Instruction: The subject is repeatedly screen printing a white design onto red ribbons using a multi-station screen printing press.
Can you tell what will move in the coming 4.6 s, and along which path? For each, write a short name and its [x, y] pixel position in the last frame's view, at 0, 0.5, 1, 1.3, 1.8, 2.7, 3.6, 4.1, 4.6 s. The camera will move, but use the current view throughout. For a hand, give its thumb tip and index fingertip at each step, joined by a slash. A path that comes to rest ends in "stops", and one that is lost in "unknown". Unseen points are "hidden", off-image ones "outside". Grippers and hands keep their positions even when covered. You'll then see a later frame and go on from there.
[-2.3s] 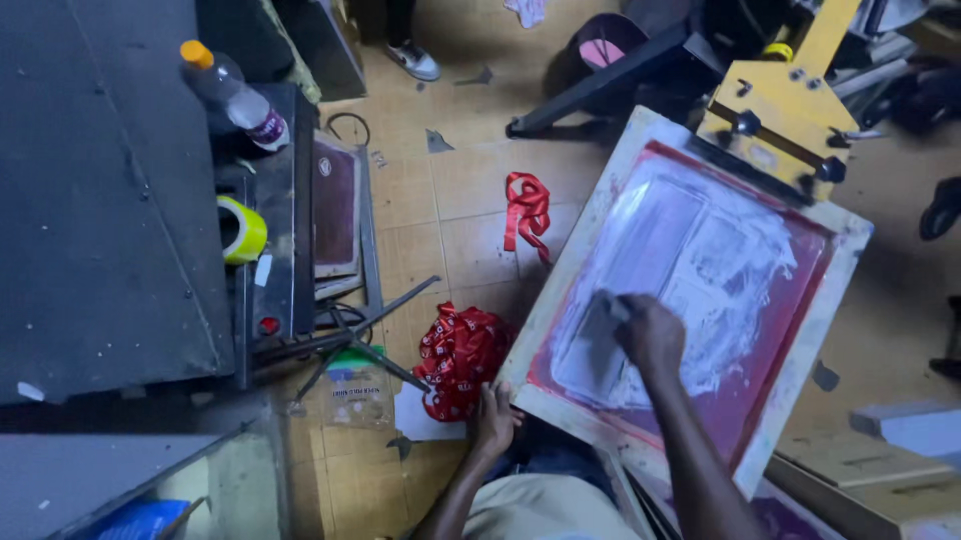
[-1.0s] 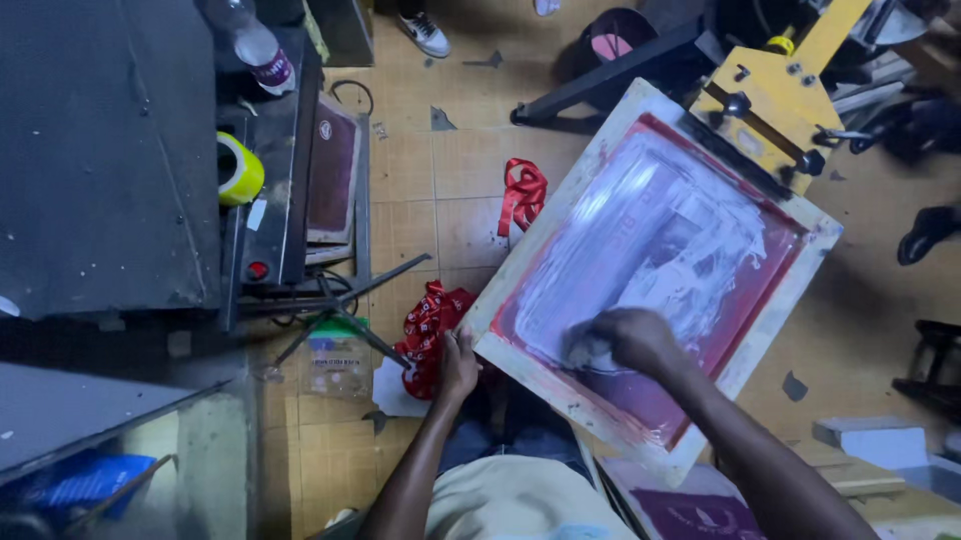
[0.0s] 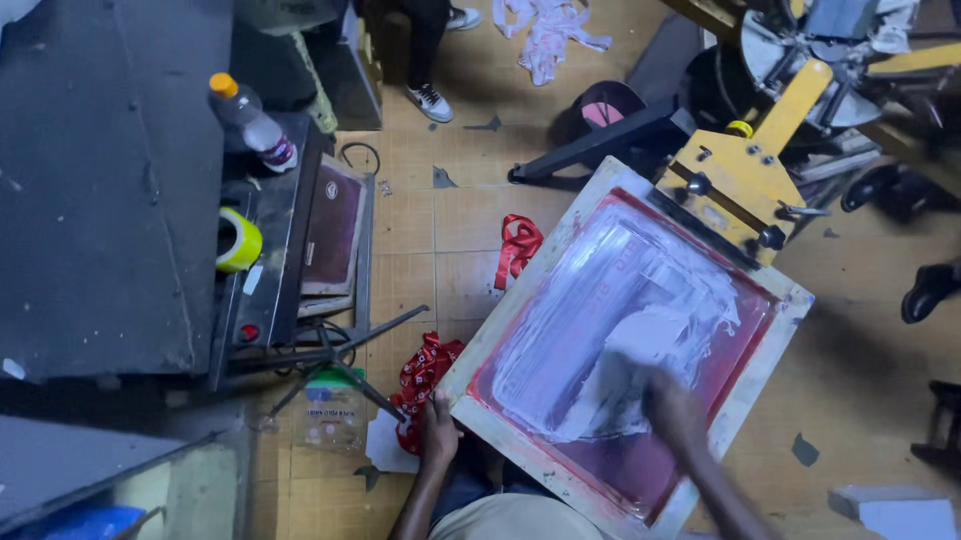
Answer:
wooden screen printing frame: [623, 345] [627, 349] [617, 355] [627, 368] [631, 366] [682, 387] outside [959, 440] [927, 395]
small dark squeegee: [625, 375] [735, 247] outside stops
yellow-armed press carousel: [781, 120] [781, 120] [781, 120] [781, 120] [781, 120] [781, 120] [882, 52] [875, 78] [868, 108]
left hand: [437, 393]/[443, 393] [434, 410]/[447, 407] [446, 399]/[472, 416] [445, 399]/[467, 417] [446, 395]/[465, 402] [486, 432]/[487, 412] outside outside [661, 508]/[658, 509]
right hand: [649, 382]/[639, 362] [710, 270]/[718, 246] [560, 458]/[562, 447] [543, 481]/[547, 466] [543, 482]/[550, 467] [536, 534]/[551, 504] outside unknown

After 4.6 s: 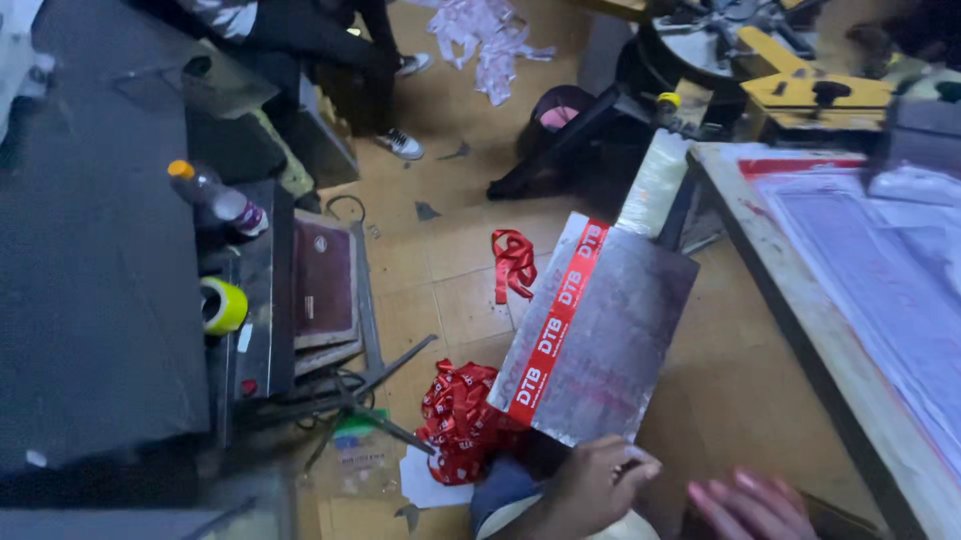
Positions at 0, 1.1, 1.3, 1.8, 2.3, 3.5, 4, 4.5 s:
long red satin ribbon: [559, 322] [563, 318] [564, 316] [548, 313] [551, 321] [524, 363] [519, 375] [516, 378]
left hand: [654, 467]/[654, 470] [545, 428]/[535, 432] [545, 430]/[533, 436] [531, 409]/[540, 409] [567, 369]/[564, 384] outside outside outside

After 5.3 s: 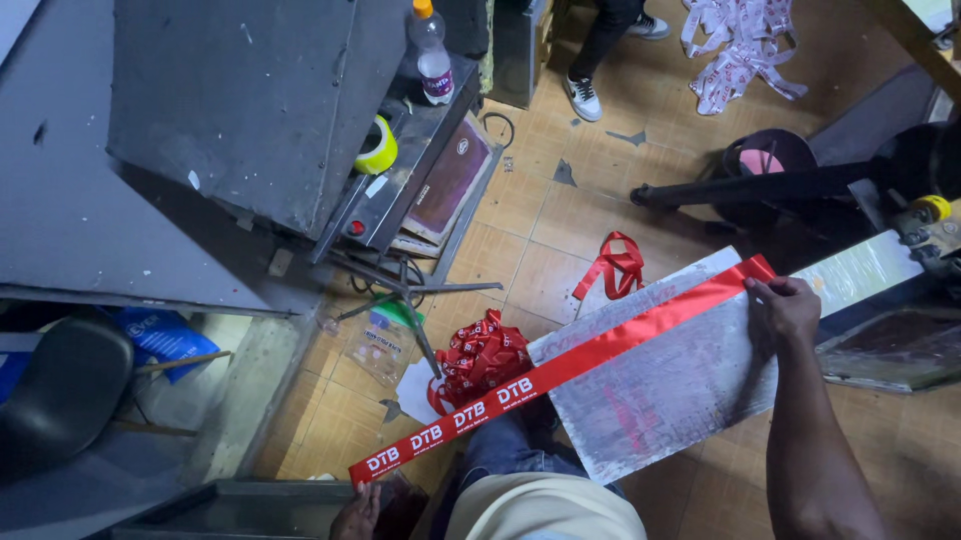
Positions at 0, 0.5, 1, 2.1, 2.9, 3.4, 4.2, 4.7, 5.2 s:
wooden screen printing frame: hidden hidden hidden hidden outside outside outside [862, 520] [703, 390]
long red satin ribbon: [578, 360] [581, 361] [604, 348] [635, 327] [472, 350] stops
left hand: [365, 486]/[366, 477] [362, 484]/[370, 478] [371, 473]/[380, 472] [578, 425]/[560, 367] [636, 537]/[673, 488] outside outside unknown
right hand: [749, 277]/[767, 286] [749, 278]/[768, 289] [746, 281]/[786, 276] [629, 325]/[668, 297] [645, 524]/[661, 489] outside outside unknown

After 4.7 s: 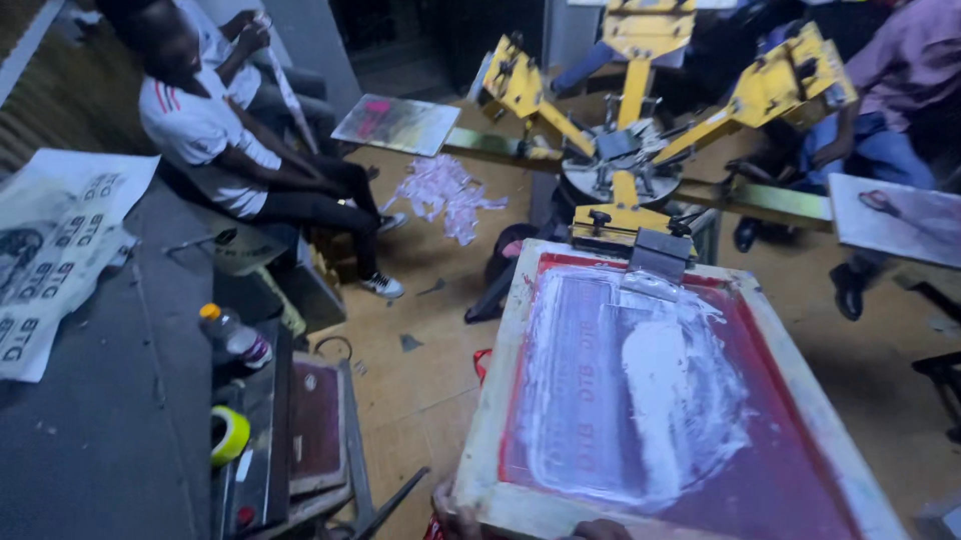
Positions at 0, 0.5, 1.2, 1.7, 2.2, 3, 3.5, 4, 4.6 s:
wooden screen printing frame: [676, 400] [578, 409] [562, 406] [575, 416] [579, 417] [585, 414] [578, 420] stops
small dark squeegee: [658, 262] [658, 262] [575, 317] [537, 318] [604, 356] [529, 335] [489, 514] [538, 325] [516, 462]

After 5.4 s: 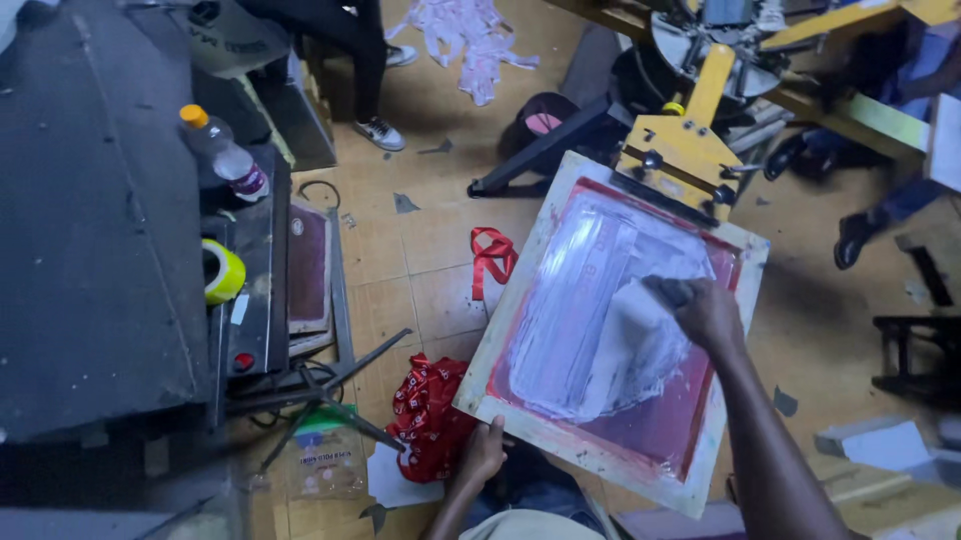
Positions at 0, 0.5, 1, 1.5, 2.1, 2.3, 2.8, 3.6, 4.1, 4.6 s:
wooden screen printing frame: [616, 327] [622, 316] [624, 321] [618, 323] [619, 327] [622, 324] [635, 326] [827, 289] [868, 308] [898, 330]
small dark squeegee: [665, 297] [667, 220] [682, 209] stops
yellow-armed press carousel: [718, 52] [718, 52] [718, 52] [718, 52] [718, 52] [718, 52] [718, 52] [718, 52] [779, 16] [783, 17]
left hand: [498, 413]/[508, 427] [480, 425]/[489, 436] [469, 398]/[475, 411] [469, 396]/[485, 410] [469, 394]/[484, 407] [475, 394]/[477, 402] [478, 398]/[500, 426] [612, 413]/[596, 421] [689, 428]/[653, 428] [779, 519]/[814, 514]
right hand: [682, 305]/[674, 292] [666, 220]/[681, 203] [593, 394]/[591, 385] [577, 414]/[575, 409] [571, 428]/[572, 421] [576, 423]/[578, 417] [591, 422]/[590, 415] [788, 449]/[787, 428] [812, 475]/[817, 477] [718, 518]/[736, 523]

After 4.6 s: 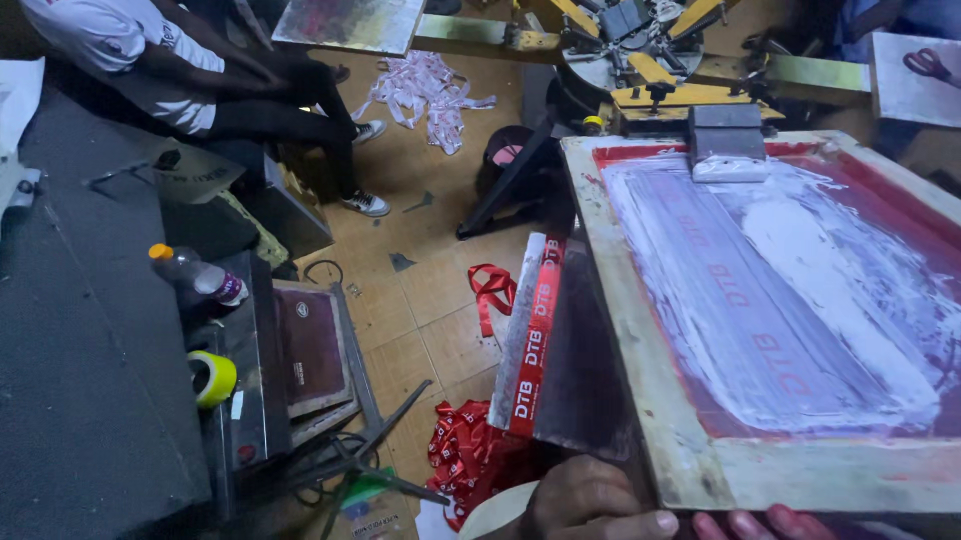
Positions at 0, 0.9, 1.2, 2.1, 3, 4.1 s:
wooden screen printing frame: [796, 300] [794, 260] [794, 260] hidden hidden hidden
long red satin ribbon: [538, 337] [538, 337] [534, 331] [544, 333] [530, 325] [506, 375]
yellow-armed press carousel: [631, 37] [656, 87] [656, 87] hidden hidden hidden
left hand: [649, 526]/[674, 515] [530, 452]/[531, 462] [542, 447]/[540, 445] [546, 443]/[537, 449] [553, 372]/[551, 383] outside

